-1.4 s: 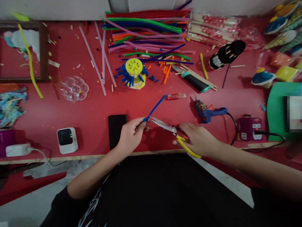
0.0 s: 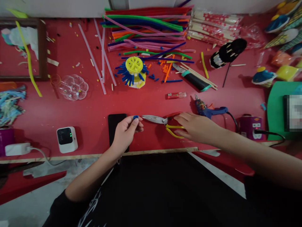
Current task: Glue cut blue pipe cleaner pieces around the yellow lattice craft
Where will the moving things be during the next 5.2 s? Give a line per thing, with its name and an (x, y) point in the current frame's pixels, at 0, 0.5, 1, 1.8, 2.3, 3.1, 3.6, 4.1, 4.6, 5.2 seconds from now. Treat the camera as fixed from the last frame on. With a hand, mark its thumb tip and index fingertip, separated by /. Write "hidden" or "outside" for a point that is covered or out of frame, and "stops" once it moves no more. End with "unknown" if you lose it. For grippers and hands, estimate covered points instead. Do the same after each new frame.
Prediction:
yellow and red handled scissors: (167, 121) (166, 123) (166, 123) (166, 123) (166, 123) (165, 122) (173, 125) (174, 129) (174, 128) (174, 130)
blue pipe cleaner: (173, 81) (167, 84) (149, 122) (153, 110) (152, 108) (149, 109) (149, 110) (153, 112) (154, 113) (148, 90)
bunch of short blue pipe cleaner pieces: (135, 117) (143, 119) (146, 119) (147, 120) (145, 119) (146, 118) (142, 117) (146, 118) (147, 119) (146, 121)
left hand: (138, 119)/(141, 121) (146, 121)/(148, 124) (149, 120)/(153, 122) (155, 122)/(152, 124) (155, 121)/(153, 122) (150, 119)/(154, 123) (144, 118)/(148, 120) (145, 121)/(151, 119) (147, 121)/(153, 120) (147, 124)/(150, 130)
right hand: (174, 130)/(173, 123) (173, 83)/(171, 87) (156, 118)/(153, 121) (150, 131)/(145, 117) (147, 127)/(142, 119) (164, 127)/(164, 123) (176, 129)/(179, 128) (173, 135)/(177, 129) (172, 136)/(178, 128) (172, 134)/(181, 133)

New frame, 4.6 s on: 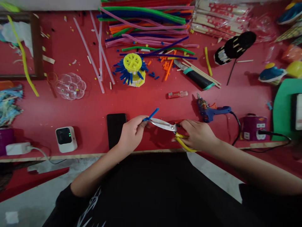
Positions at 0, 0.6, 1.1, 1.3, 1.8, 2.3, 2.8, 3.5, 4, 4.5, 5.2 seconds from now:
yellow and red handled scissors: (174, 128) (174, 131) (163, 126) (163, 126) (163, 126) (163, 126) (163, 126) (165, 124) (171, 128) (173, 127) (178, 112)
blue pipe cleaner: (153, 113) (148, 89) (149, 78) (150, 73) (152, 62) (148, 113) (146, 116) (143, 113) (143, 115) (147, 116) (156, 91)
bunch of short blue pipe cleaner pieces: (146, 119) (146, 121) (130, 114) (133, 115) (131, 116) (141, 114) (143, 116) (139, 114) (139, 117) (142, 117) (150, 92)
left hand: (146, 122)/(152, 120) (147, 124)/(150, 131) (134, 113)/(136, 117) (139, 116)/(139, 119) (136, 115)/(137, 118) (147, 115)/(150, 117) (149, 117)/(150, 120) (142, 117)/(145, 119) (141, 119)/(145, 118) (143, 120)/(148, 119) (150, 97)/(152, 101)
right hand: (172, 136)/(179, 128) (172, 134)/(181, 133) (169, 117)/(166, 115) (157, 75)/(153, 79) (155, 69)/(156, 69) (150, 114)/(143, 108) (149, 117)/(141, 112) (180, 132)/(176, 129) (169, 136)/(173, 126) (170, 135)/(176, 126) (172, 119)/(186, 122)

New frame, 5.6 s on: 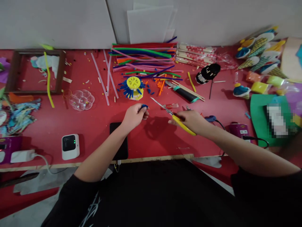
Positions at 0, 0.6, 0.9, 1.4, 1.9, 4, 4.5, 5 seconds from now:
yellow and red handled scissors: (172, 114) (189, 90) stops
blue hot glue gun: (209, 118) (209, 118) (196, 120) (225, 111) (196, 108) (159, 130) (158, 129) (175, 127)
yellow lattice craft with blue fringe: (133, 87) (133, 87) (133, 87) (133, 87) (132, 94) (134, 108) (135, 108) (137, 107)
bunch of short blue pipe cleaner pieces: (144, 107) (148, 123) (146, 127) stops
left hand: (145, 109)/(147, 112) (145, 125)/(150, 121) (146, 130)/(139, 113) (135, 104)/(118, 82) (138, 105)/(117, 89) (125, 102)/(129, 97) unknown
right hand: (167, 121)/(181, 123) (201, 98)/(198, 96) (202, 122)/(195, 114) (202, 113)/(207, 105) (182, 108)/(185, 104) (159, 130)/(160, 128) (158, 130)/(160, 128) (170, 122)/(169, 122)

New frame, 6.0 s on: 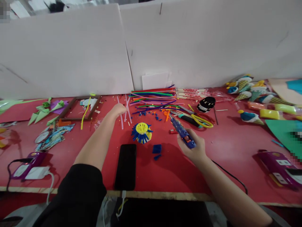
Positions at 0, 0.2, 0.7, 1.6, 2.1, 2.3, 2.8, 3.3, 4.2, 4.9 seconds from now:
blue hot glue gun: (183, 133) (184, 130) (191, 122) (214, 121) (217, 121) (213, 121) (211, 120) (208, 121) (191, 119) (198, 116)
long translucent glue stick: (127, 108) (119, 105) (151, 150) (171, 139) (173, 138) (170, 144) (173, 144) (168, 149) (158, 160) (153, 152)
left hand: (130, 109)/(127, 107) (119, 111)/(118, 113) (140, 166)/(144, 160) (142, 158)/(143, 164) (117, 129)/(113, 141) (110, 112)/(106, 121) (137, 94)/(146, 98) (179, 138)/(177, 136) (169, 148)/(174, 145) (164, 143)/(169, 140)
right hand: (178, 138)/(179, 134) (180, 140)/(179, 132) (179, 130)/(183, 129) (194, 124)/(197, 122) (198, 121)/(199, 123) (196, 122)/(198, 123) (195, 124)/(197, 124) (189, 128)/(192, 128) (180, 132)/(188, 121) (185, 132)/(196, 119)

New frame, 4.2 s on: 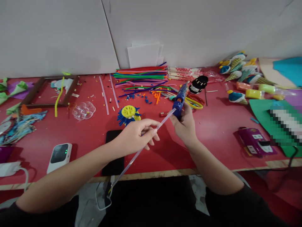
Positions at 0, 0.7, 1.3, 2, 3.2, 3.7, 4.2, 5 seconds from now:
blue hot glue gun: (181, 101) (187, 97) (189, 99) (188, 102) (195, 98) (182, 108) (175, 120) (163, 140)
yellow lattice craft with blue fringe: (129, 115) (129, 115) (129, 115) (129, 115) (129, 115) (129, 115) (129, 108) (127, 116)
long translucent glue stick: (144, 146) (139, 138) (141, 144) (137, 147) (241, 117) (219, 141) (213, 149) (202, 163)
left hand: (156, 133)/(162, 129) (151, 127)/(157, 125) (156, 130)/(160, 131) (157, 131)/(155, 133) (128, 133)/(109, 108) (132, 127)/(123, 114) (135, 123)/(127, 112) (136, 124)/(125, 111)
right hand: (168, 115)/(177, 103) (174, 115)/(185, 100) (172, 117)/(186, 100) (172, 121)/(184, 105) (188, 104)/(185, 104) (172, 121)/(171, 118) unknown

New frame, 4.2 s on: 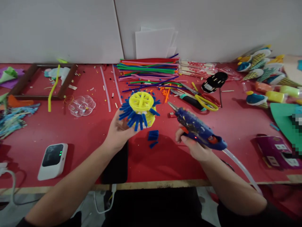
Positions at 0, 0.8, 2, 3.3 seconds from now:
blue hot glue gun: (191, 124) (174, 146) (176, 147) (179, 145)
yellow lattice craft with blue fringe: (140, 108) (135, 117) (135, 116) (133, 115)
long translucent glue stick: (246, 167) (233, 185) (231, 184) (231, 182)
left hand: (143, 125)/(133, 111) (144, 126)/(130, 109) (142, 130)/(127, 112) (142, 130)/(125, 111)

